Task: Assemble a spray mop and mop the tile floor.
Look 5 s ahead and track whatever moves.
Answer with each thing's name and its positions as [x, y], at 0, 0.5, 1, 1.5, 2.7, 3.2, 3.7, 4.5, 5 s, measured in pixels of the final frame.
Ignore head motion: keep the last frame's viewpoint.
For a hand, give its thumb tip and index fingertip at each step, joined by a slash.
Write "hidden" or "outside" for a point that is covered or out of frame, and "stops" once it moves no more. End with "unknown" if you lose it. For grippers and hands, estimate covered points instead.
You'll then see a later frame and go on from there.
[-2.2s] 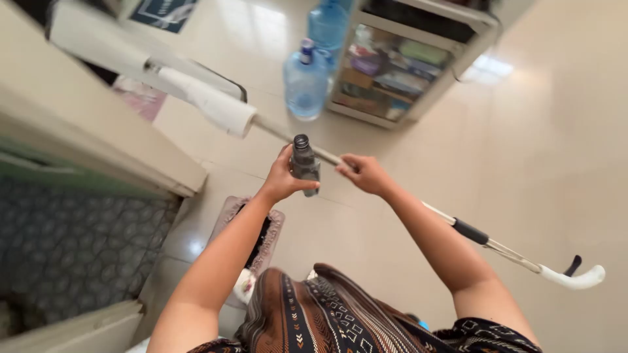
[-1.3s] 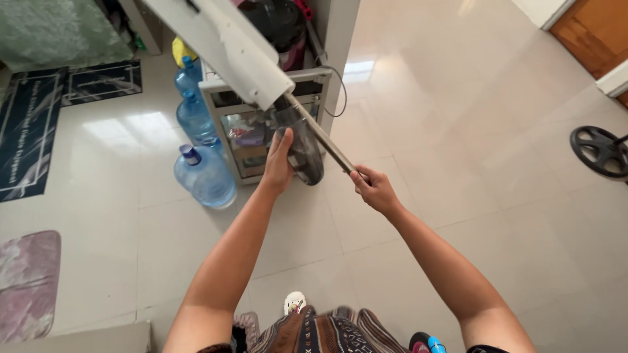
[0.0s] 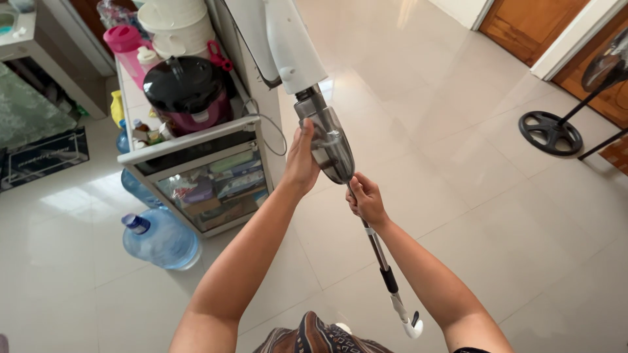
white spray mop with metal pole: [306, 76] [339, 69] [407, 82] [419, 72] outside outside outside outside outside
translucent gray mop bottle: [328, 140] [353, 115] [413, 125] [424, 101] outside outside outside outside outside
left hand: [303, 122]/[319, 124] [334, 86]/[344, 90] [410, 99]/[393, 102] [409, 47]/[388, 40] outside outside outside outside outside
right hand: [353, 177]/[347, 187] [380, 171]/[365, 180] [392, 153]/[420, 114] [412, 113]/[434, 90] outside outside outside outside outside

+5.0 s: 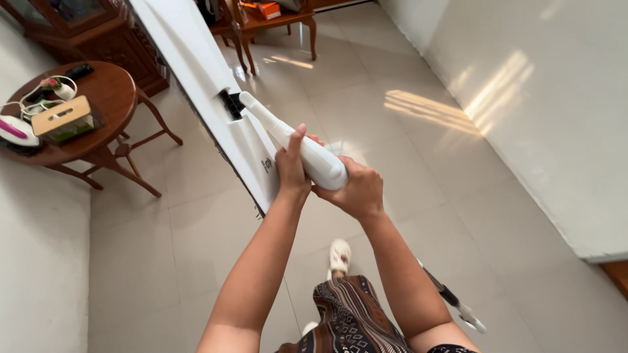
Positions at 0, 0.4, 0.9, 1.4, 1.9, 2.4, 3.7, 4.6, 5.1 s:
white spray mop with metal pole: [327, 170] [293, 61] outside outside outside outside outside outside outside
translucent gray mop bottle: [347, 169] [312, 80] [266, 1] outside outside outside outside outside outside
left hand: [302, 129]/[311, 138] [287, 32]/[286, 39] outside outside outside outside outside outside outside
right hand: [311, 185]/[333, 162] [304, 99]/[318, 48] [267, 19]/outside outside outside outside outside outside outside

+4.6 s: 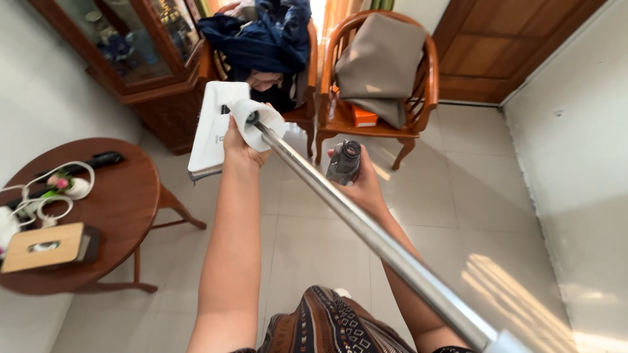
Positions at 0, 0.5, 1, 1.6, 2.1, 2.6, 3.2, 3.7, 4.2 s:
white spray mop with metal pole: [275, 140] [300, 127] [288, 125] [274, 129] [268, 131] [293, 143] [303, 157] [315, 151] [308, 150]
translucent gray mop bottle: [344, 163] [338, 199] [337, 198] [333, 200] [340, 179] [319, 175] [320, 185] [322, 181] [315, 181]
left hand: [229, 118]/[250, 99] [242, 97]/[266, 84] [223, 98]/[247, 85] [209, 113]/[228, 103] [221, 108]/[234, 106] [252, 111]/[267, 104] [265, 125]/[278, 110] [287, 119]/[296, 110] [269, 112]/[282, 98]
right hand: [323, 181]/[339, 149] [322, 223]/[330, 187] [319, 223]/[327, 180] [318, 225]/[324, 182] [322, 208]/[332, 160] [306, 197]/[320, 156] [298, 198]/[317, 155] [302, 181]/[321, 149] [299, 184]/[325, 151]

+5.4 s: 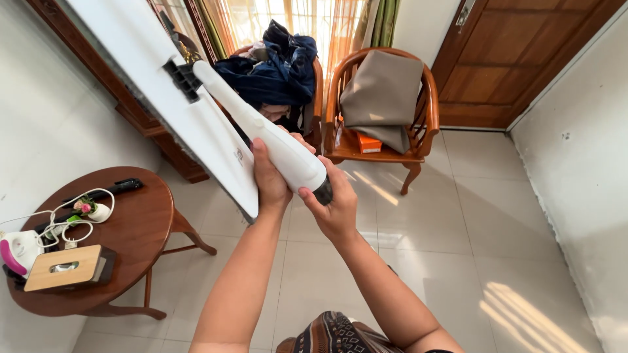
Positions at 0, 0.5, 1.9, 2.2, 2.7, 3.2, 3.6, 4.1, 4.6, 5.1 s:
white spray mop with metal pole: [304, 171] [301, 173] [303, 201] [298, 204] [293, 211] [297, 217] [301, 227] [306, 230] [311, 234] [312, 234]
translucent gray mop bottle: [323, 192] [319, 206] [322, 231] [318, 236] [317, 245] [326, 248] [334, 253] [333, 250] [327, 238] [326, 236]
left hand: [255, 140]/[289, 137] [291, 161]/[300, 151] [292, 193]/[294, 185] [269, 198]/[269, 182] [221, 179]/[225, 170] [262, 203]/[235, 184] [279, 219]/[296, 203] [292, 240]/[302, 216] [299, 244]/[302, 224] [304, 249]/[304, 225]
right hand: [299, 187]/[322, 158] [305, 189]/[315, 165] [299, 220]/[307, 194] [295, 221]/[303, 197] [290, 228]/[296, 208] [297, 232]/[301, 213] [301, 238]/[303, 220] [303, 242]/[306, 221] [307, 254]/[316, 226] [305, 252]/[316, 227]

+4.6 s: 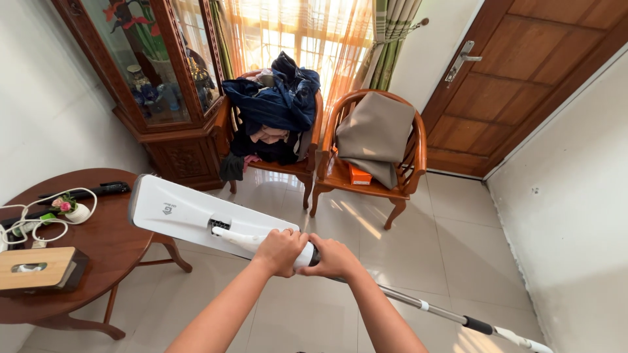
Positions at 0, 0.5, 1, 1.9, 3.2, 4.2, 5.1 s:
white spray mop with metal pole: [304, 254] [305, 254] [327, 251] [345, 250] [399, 223] [402, 261] [492, 253]
translucent gray mop bottle: [320, 260] [320, 257] [328, 244] [320, 248] hidden hidden [481, 249]
left hand: [290, 264]/[296, 243] [295, 269]/[297, 245] [302, 263]/[289, 239] [311, 280]/[293, 247] [410, 231]/[406, 204] [384, 270]/[390, 271] [495, 268]/[492, 278]
right hand: [299, 274]/[310, 246] [298, 271]/[310, 248] [364, 257]/[380, 247] [356, 255]/[369, 243] [340, 288]/[335, 272] [440, 227]/[447, 224] [500, 250]/[508, 247]

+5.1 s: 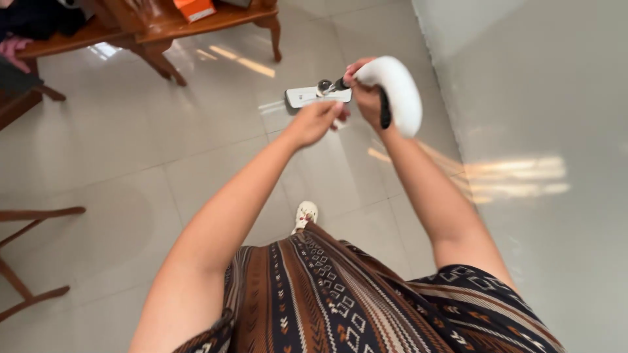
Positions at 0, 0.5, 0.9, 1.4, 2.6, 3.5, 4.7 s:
white spray mop with metal pole: [337, 86] [344, 113] [346, 128] [357, 116] outside [409, 70] [435, 88]
translucent gray mop bottle: [324, 86] [330, 94] [328, 99] [334, 88] outside [373, 58] [398, 84]
left hand: [343, 106]/[346, 116] [359, 135]/[372, 156] [377, 160]/[380, 170] [347, 159]/[348, 165] [328, 93]/[332, 98] [321, 129]/[326, 134] [336, 134]/[341, 138]
right hand: [346, 78]/[354, 70] [360, 134]/[358, 126] [420, 157]/[397, 165] [407, 175]/[416, 166] [435, 53]/[436, 45] [503, 102]/[489, 95] [563, 100]/[553, 80]

